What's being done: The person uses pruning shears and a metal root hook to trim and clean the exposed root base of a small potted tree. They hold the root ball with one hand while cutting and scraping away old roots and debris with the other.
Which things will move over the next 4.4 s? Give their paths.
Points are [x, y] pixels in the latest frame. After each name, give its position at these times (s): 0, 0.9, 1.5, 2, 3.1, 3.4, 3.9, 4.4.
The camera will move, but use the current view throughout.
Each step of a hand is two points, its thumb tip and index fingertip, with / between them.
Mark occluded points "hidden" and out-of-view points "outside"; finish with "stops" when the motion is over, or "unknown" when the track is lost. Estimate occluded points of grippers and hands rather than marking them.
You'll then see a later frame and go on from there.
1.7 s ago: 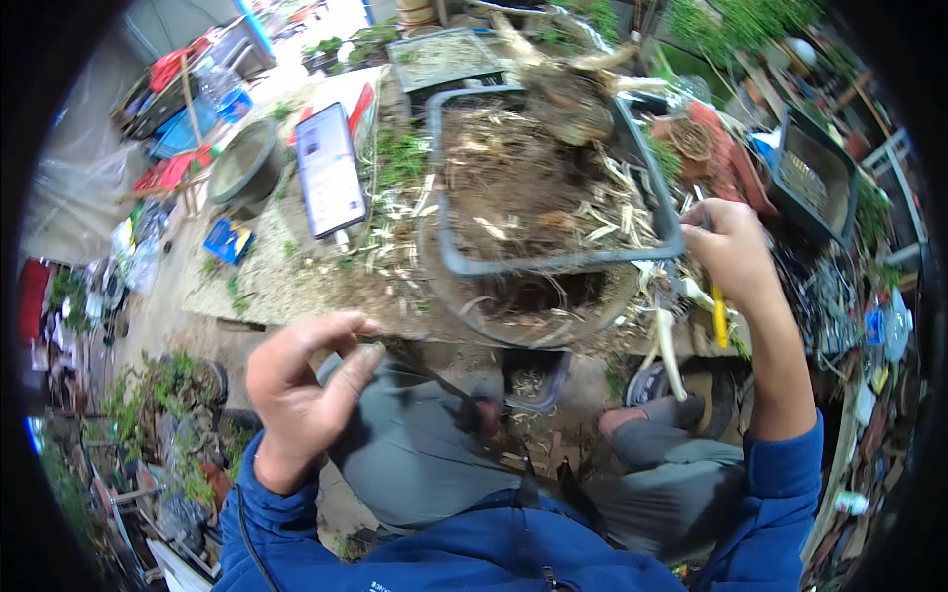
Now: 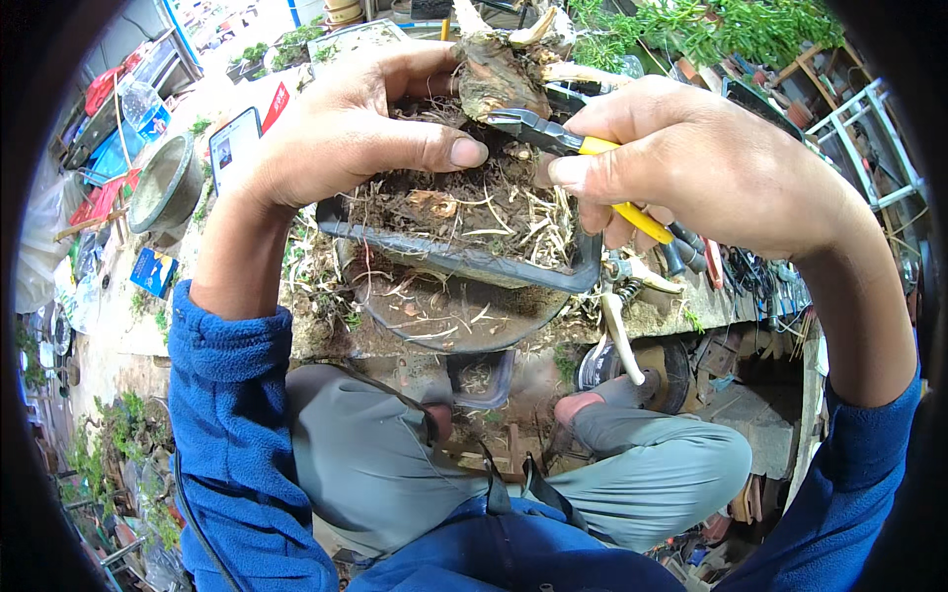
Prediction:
yellow-handled cutting pliers: [585, 145] [574, 157] [578, 165] [647, 190] [642, 195] [656, 172] [572, 135] [563, 143]
left hand: [482, 161]/[501, 78] [484, 156]/[507, 96] [481, 157]/[509, 90] [474, 158]/[496, 87] [473, 156]/[498, 94] [470, 149]/[494, 88] [472, 150]/[477, 82] [474, 157]/[480, 84]
right hand: [563, 177]/[600, 214] [549, 171]/[603, 195] [598, 182]/[615, 171] [649, 203]/[654, 184] [651, 219]/[646, 186] [622, 167]/[602, 122] [539, 148]/[566, 132] [578, 163]/[606, 158]

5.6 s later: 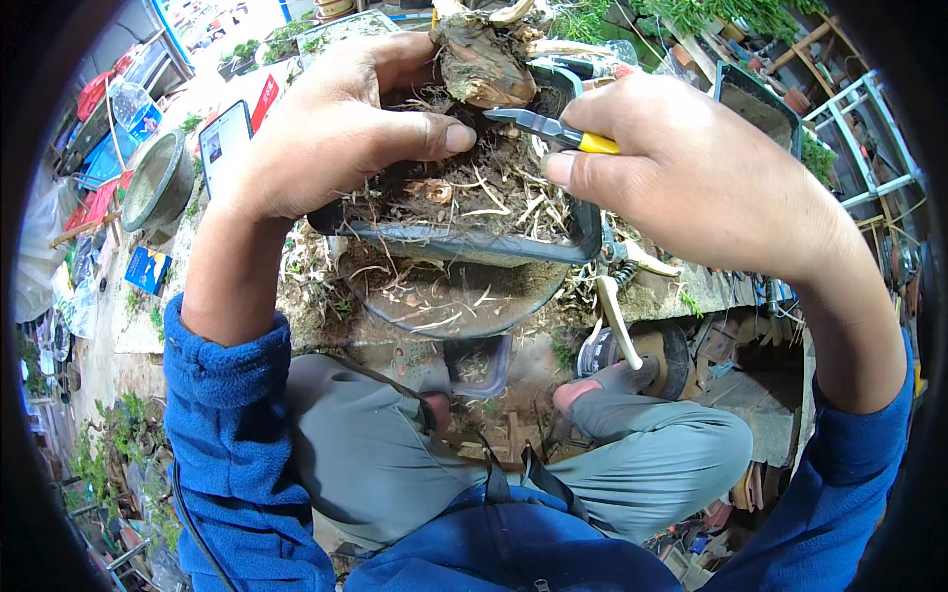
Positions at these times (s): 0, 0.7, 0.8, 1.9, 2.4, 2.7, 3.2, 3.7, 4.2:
small tree in a dark square pot: [467, 155] [469, 159] [468, 155] [460, 157] [446, 138] [450, 134] [459, 134] [474, 138] [469, 137]
yellow-handled cutting pliers: [575, 139] [575, 136] [582, 132] [663, 212] [621, 255] stops
metal root hook with black handle: hidden hidden hidden hidden [625, 193] [624, 183] [539, 264] [567, 254] [539, 263]
left hand: [476, 149]/[489, 74] [467, 140]/[476, 79] [463, 140]/[473, 79] [430, 132]/[457, 63] [425, 134]/[417, 87] [435, 144]/[417, 100] [455, 126]/[432, 28] [490, 72]/[447, 35] [485, 64]/[445, 39]
right hand: [559, 157]/[594, 136] [558, 148]/[598, 142] [561, 150]/[582, 121] [645, 220]/[661, 214] [632, 187]/[640, 187] [622, 192]/[629, 188] [571, 294]/[522, 223] [618, 279]/[546, 211] [570, 296]/[531, 216]

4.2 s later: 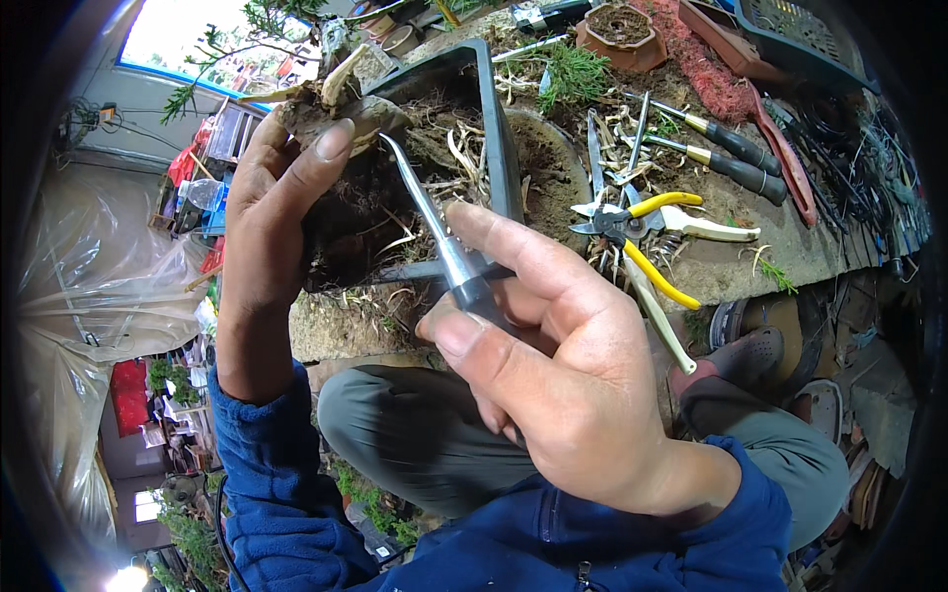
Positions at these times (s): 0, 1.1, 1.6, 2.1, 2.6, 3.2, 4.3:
metal root hook with black handle: [465, 281] [471, 266] [485, 287] [460, 279] [464, 267] [463, 295] [472, 262]
left hand: [333, 125]/[342, 93] [408, 133]/[395, 104] [361, 174]/[348, 96] [335, 155]/[344, 107] [393, 129]/[372, 103] [333, 180]/[346, 105] [399, 133]/[387, 110]
right hand: [444, 328]/[463, 228] [450, 323]/[443, 201] [487, 346]/[438, 240] [435, 327]/[448, 216] [442, 316]/[440, 205] [466, 360]/[422, 257] [457, 323]/[444, 214]

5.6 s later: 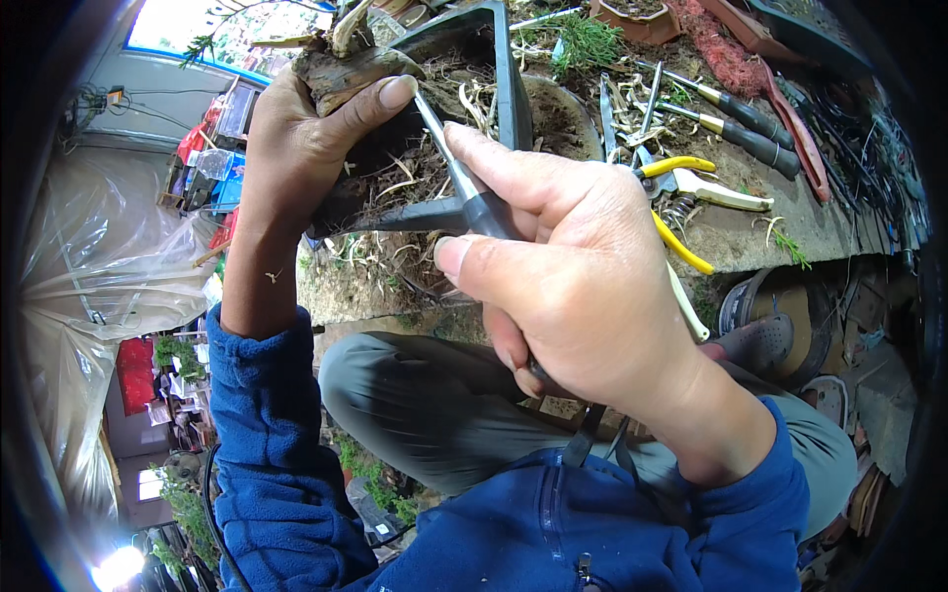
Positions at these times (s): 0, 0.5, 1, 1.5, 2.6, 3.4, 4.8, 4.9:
metal root hook with black handle: [476, 200] [503, 199] [485, 204] [476, 200] [482, 202] [491, 208] [478, 211] [472, 207]
left hand: [410, 91]/[398, 70] [394, 117]/[377, 64] [383, 92]/[372, 64] [409, 85]/[394, 66] [363, 63]/[379, 62] [374, 90]/[393, 65] [380, 71]/[390, 75] [408, 69]/[395, 69]
right hand: [454, 245]/[430, 168] [505, 247]/[456, 166] [451, 254]/[449, 161] [467, 253]/[439, 171] [452, 247]/[454, 157] [485, 263]/[453, 169] [442, 256]/[447, 153] [438, 254]/[441, 151]

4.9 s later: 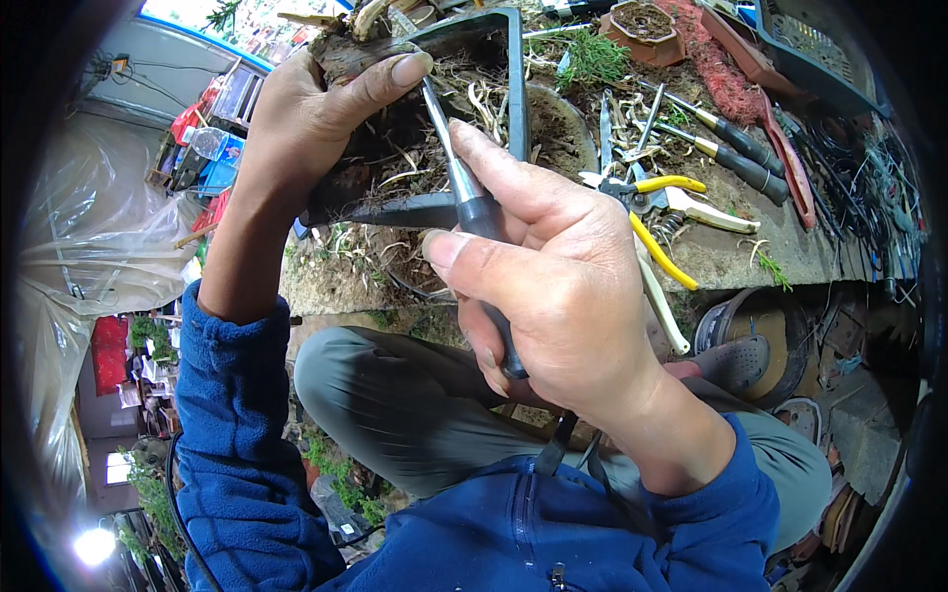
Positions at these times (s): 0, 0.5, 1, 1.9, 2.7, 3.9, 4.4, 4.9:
metal root hook with black handle: [472, 204] [488, 208] [480, 206] [503, 189] [479, 196] [490, 197] stops
left hand: [423, 64]/[407, 63] [396, 74]/[392, 66] [324, 61]/[366, 47] [408, 77]/[402, 61] [375, 70]/[390, 63] [390, 108]/[392, 57] [381, 57]/[388, 58] [421, 64]/[406, 58]
right hand: [438, 247]/[446, 148] [473, 262]/[451, 156] [452, 252]/[451, 157] [491, 247]/[460, 150] [455, 236]/[441, 156] [463, 242]/[456, 142] unknown

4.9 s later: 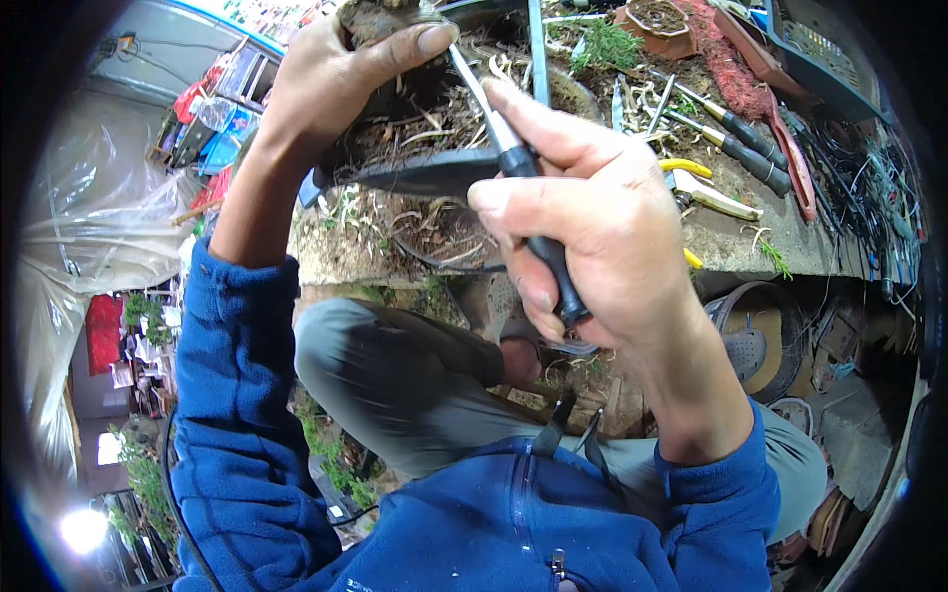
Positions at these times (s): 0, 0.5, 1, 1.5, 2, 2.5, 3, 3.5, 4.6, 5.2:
metal root hook with black handle: [512, 154] [515, 167] [500, 165] [500, 160] [497, 158] [500, 157] [505, 181] [500, 153] [502, 174] [497, 156]
left hand: [447, 34]/[428, 31] [400, 33]/[404, 38] [331, 31]/[387, 12] [354, 18]/[413, 18] [378, 18]/[419, 24] [435, 33]/[415, 32] [363, 35]/[391, 31] [376, 14]/[416, 13] [333, 45]/[376, 32] [369, 15]/[407, 21]
right hand: [487, 193]/[482, 107] [506, 214]/[465, 125] [466, 204]/[467, 114] [464, 201]/[471, 119] [462, 196]/[466, 117] [474, 201]/[466, 110] [495, 223]/[457, 127] [466, 193]/[469, 104] [485, 221]/[460, 124] [461, 190]/[471, 107]

